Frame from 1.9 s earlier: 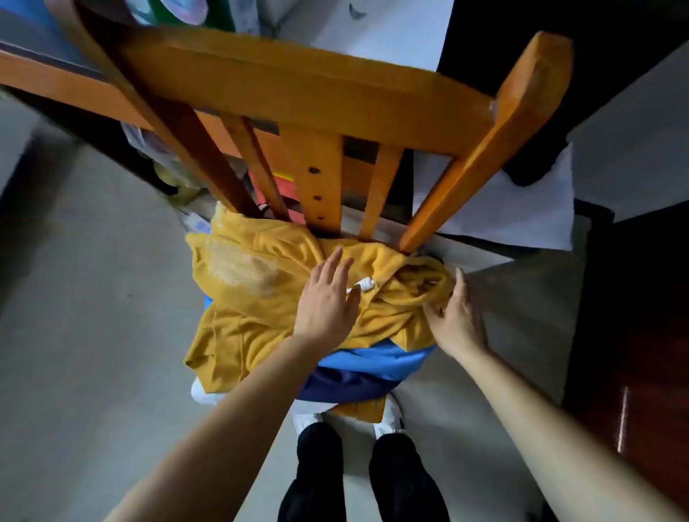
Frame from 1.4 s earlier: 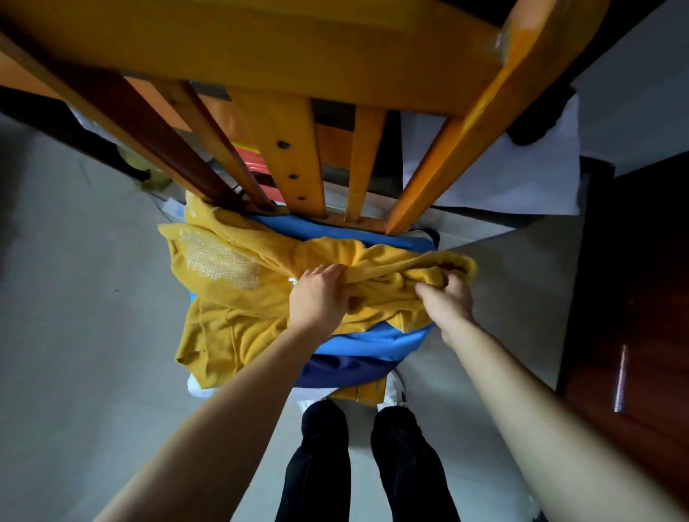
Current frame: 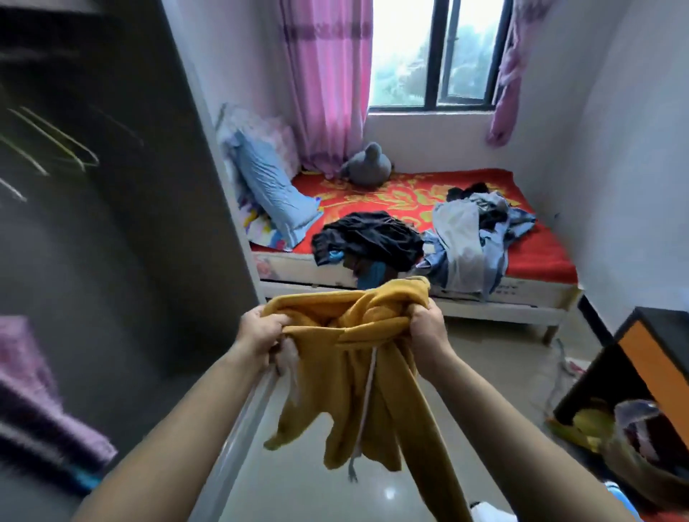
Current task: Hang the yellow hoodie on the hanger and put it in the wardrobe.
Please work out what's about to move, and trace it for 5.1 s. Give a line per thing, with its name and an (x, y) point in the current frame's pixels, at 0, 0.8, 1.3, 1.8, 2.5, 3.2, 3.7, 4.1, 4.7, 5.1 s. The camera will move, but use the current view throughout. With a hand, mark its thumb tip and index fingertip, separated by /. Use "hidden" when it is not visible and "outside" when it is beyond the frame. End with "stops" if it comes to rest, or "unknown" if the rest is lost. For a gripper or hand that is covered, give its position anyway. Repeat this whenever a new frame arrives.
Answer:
yellow hoodie: (355, 366) (162, 315) (114, 293) (111, 282) (146, 302) (230, 292) (264, 291) (276, 301) (264, 275) (251, 282)
lime green wire hanger: hidden (59, 131) (59, 131) (49, 128) (134, 159) (223, 217) (282, 220) (327, 245) (304, 230) (290, 238)
left hand: (291, 318)/(288, 317) (64, 250)/(82, 259) (61, 221)/(57, 227) (42, 216)/(34, 226) (102, 226)/(107, 234) (202, 220)/(202, 232) (262, 212)/(259, 216) (251, 228)/(257, 223) (238, 204)/(237, 203) (225, 198)/(225, 197)
right hand: (408, 309)/(397, 298) (178, 227)/(182, 235) (118, 141)/(120, 142) (71, 138)/(69, 148) (176, 184)/(178, 196) (263, 244)/(276, 255) (291, 205)/(292, 210) (328, 233)/(325, 245) (305, 214)/(302, 227) (287, 224)/(286, 237)

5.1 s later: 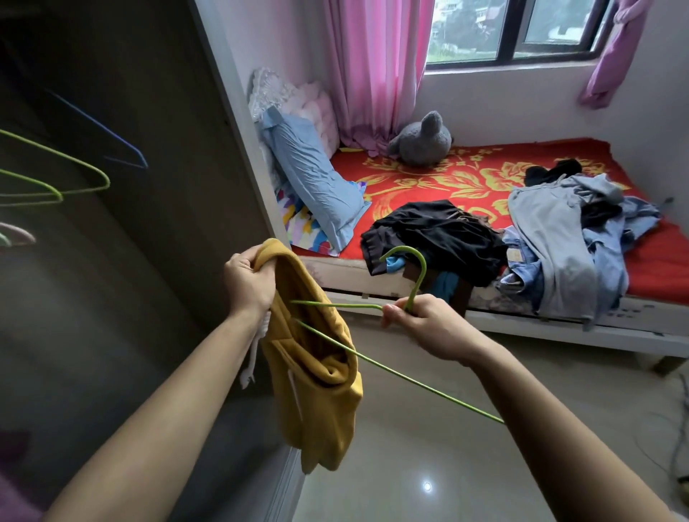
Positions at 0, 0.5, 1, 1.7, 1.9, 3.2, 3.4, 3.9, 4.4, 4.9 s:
yellow hoodie: (312, 361) (323, 355) (348, 274) (362, 339) (366, 343) (346, 332) (351, 332) (353, 327) (363, 335) (345, 307)
lime green wire hanger: (396, 339) (387, 338) (420, 313) (448, 277) (447, 282) (353, 238) (345, 231) (356, 267) (349, 244) (358, 218)
left hand: (274, 252)/(274, 247) (293, 248)/(289, 235) (297, 253)/(298, 213) (338, 245)/(347, 241) (355, 250)/(367, 252) (319, 250)/(320, 220) (305, 246)/(305, 219) (333, 275)/(343, 245) (329, 244)/(318, 231) (310, 204)/(299, 195)
right hand: (383, 304)/(384, 330) (375, 280)/(371, 302) (409, 229)/(400, 259) (450, 236)/(452, 255) (454, 235)/(452, 257) (442, 269)/(438, 269) (448, 257)/(444, 253) (432, 238)/(442, 216) (382, 273)/(392, 231) (382, 213)/(387, 213)

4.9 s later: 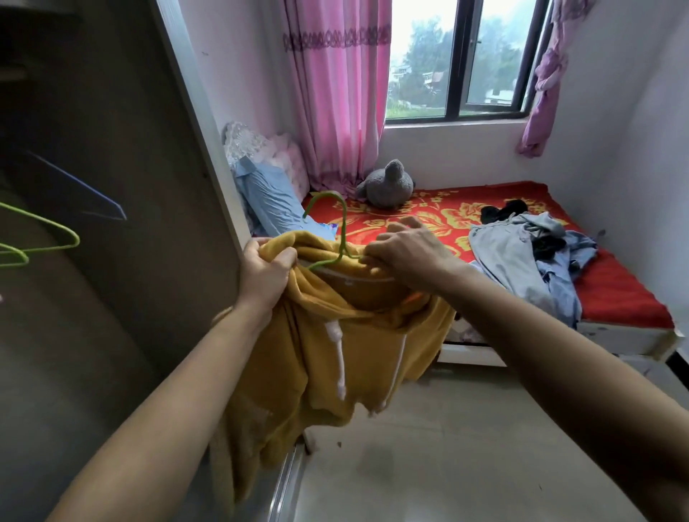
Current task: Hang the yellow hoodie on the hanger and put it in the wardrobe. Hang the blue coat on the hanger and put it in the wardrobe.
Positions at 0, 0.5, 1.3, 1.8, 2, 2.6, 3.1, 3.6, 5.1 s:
yellow hoodie: (328, 350) (348, 345) (326, 340) (300, 341) (312, 336) (193, 256) (147, 258) (149, 268) (149, 268)
lime green wire hanger: (339, 264) (329, 252) (311, 237) (222, 227) (189, 202) (88, 112) (36, 123) (34, 123) hidden
left hand: (293, 252)/(281, 244) (270, 252)/(234, 230) (267, 262)/(245, 231) (195, 267)/(172, 241) (141, 214)/(132, 203) outside outside outside outside
right hand: (361, 258)/(365, 257) (348, 250)/(352, 253) (329, 239)/(326, 248) (238, 219)/(244, 222) (211, 193)/(221, 197) (106, 113)/(99, 112) (69, 139)/(62, 139) (70, 147)/(64, 133) outside

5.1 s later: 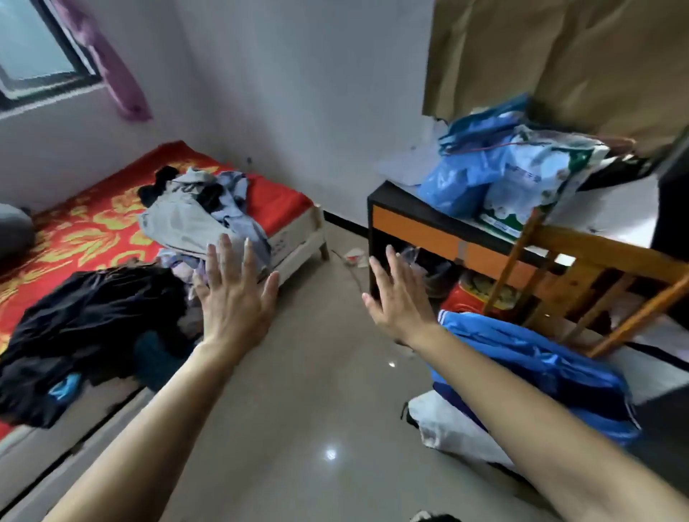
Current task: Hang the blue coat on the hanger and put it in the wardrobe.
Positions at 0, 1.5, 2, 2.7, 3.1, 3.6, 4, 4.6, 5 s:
blue coat with white stripes: (538, 371) (538, 371) (548, 377) (542, 335) (481, 307) (371, 383) outside outside hidden
left hand: (273, 276)/(247, 246) (579, 405)/(569, 381) (544, 398)/(544, 392) (590, 378)/(531, 341) (453, 299)/(451, 297) (305, 403)/(240, 419) outside unknown
right hand: (365, 294)/(376, 257) (645, 426)/(657, 418) (628, 424)/(633, 433) (598, 288)/(594, 288) (548, 183)/(539, 185) (347, 246)/(362, 261) outside/(47, 431) unknown

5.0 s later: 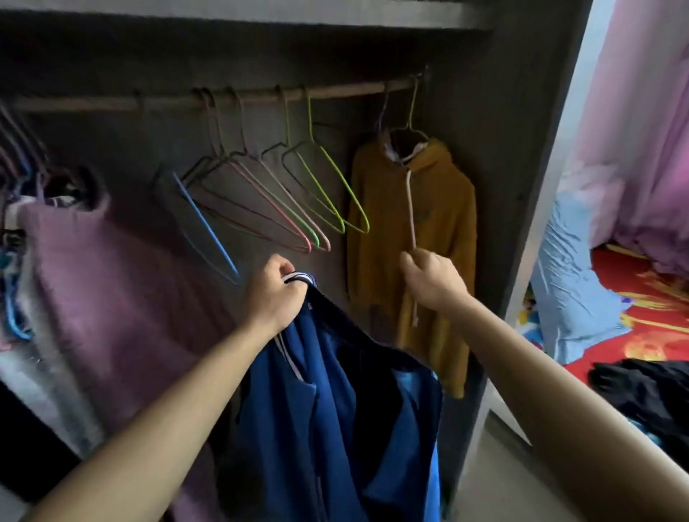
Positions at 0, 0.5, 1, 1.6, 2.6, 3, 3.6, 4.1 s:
lime green wire hanger: (328, 185) (331, 157) (386, 301) (439, 473) (493, 350) (517, 357) (554, 441) (542, 445)
blue coat with white stripes: (339, 414) (294, 378) (274, 428) (356, 492) (420, 477) (446, 469) (433, 475) (385, 468)
left hand: (297, 283)/(295, 278) (284, 290)/(285, 280) (294, 312)/(294, 301) (362, 350)/(366, 330) (380, 370)/(391, 359) (385, 342)/(386, 356) (400, 296)/(392, 316) (372, 294)/(363, 301)
right hand: (402, 251)/(404, 273) (343, 170)/(334, 177) (387, 298)/(397, 298) (419, 399)/(420, 422) (506, 349)/(492, 341) (536, 370)/(520, 370) (518, 398)/(507, 404) (530, 379)/(512, 392)

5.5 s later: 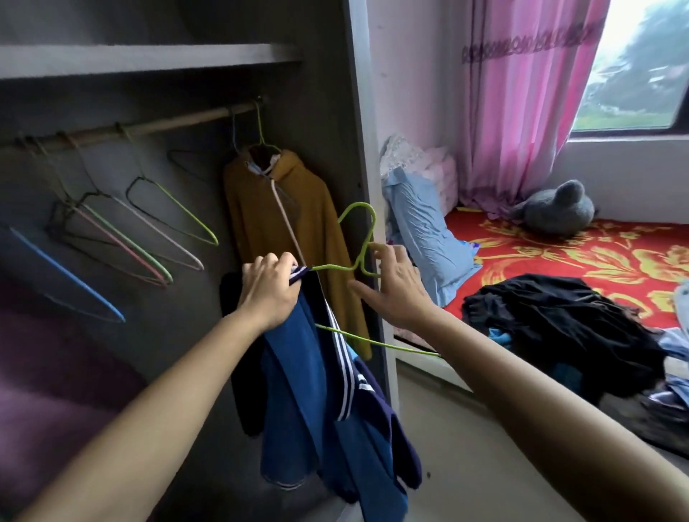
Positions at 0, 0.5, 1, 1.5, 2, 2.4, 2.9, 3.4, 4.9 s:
lime green wire hanger: (361, 301) (361, 269) (325, 271) (295, 287) (301, 270) (317, 274) (335, 308) (348, 301) (293, 233)
blue coat with white stripes: (318, 387) (288, 386) (275, 403) (304, 394) (335, 382) (333, 384) (333, 381) (355, 393) (304, 366)
left hand: (297, 275)/(292, 273) (288, 247)/(292, 235) (248, 267)/(253, 254) (225, 293)/(238, 274) (225, 276)/(239, 261) (243, 277)/(261, 275) (273, 301)/(276, 288) (288, 307)/(301, 296) (259, 230)/(262, 211)
right hand: (351, 282)/(365, 254) (323, 368)/(348, 356) (331, 351)/(336, 352) (393, 309)/(389, 315) (409, 289)/(405, 299) (425, 286)/(417, 289) (415, 276)/(415, 284) (389, 276)/(386, 272) (309, 219)/(318, 221)

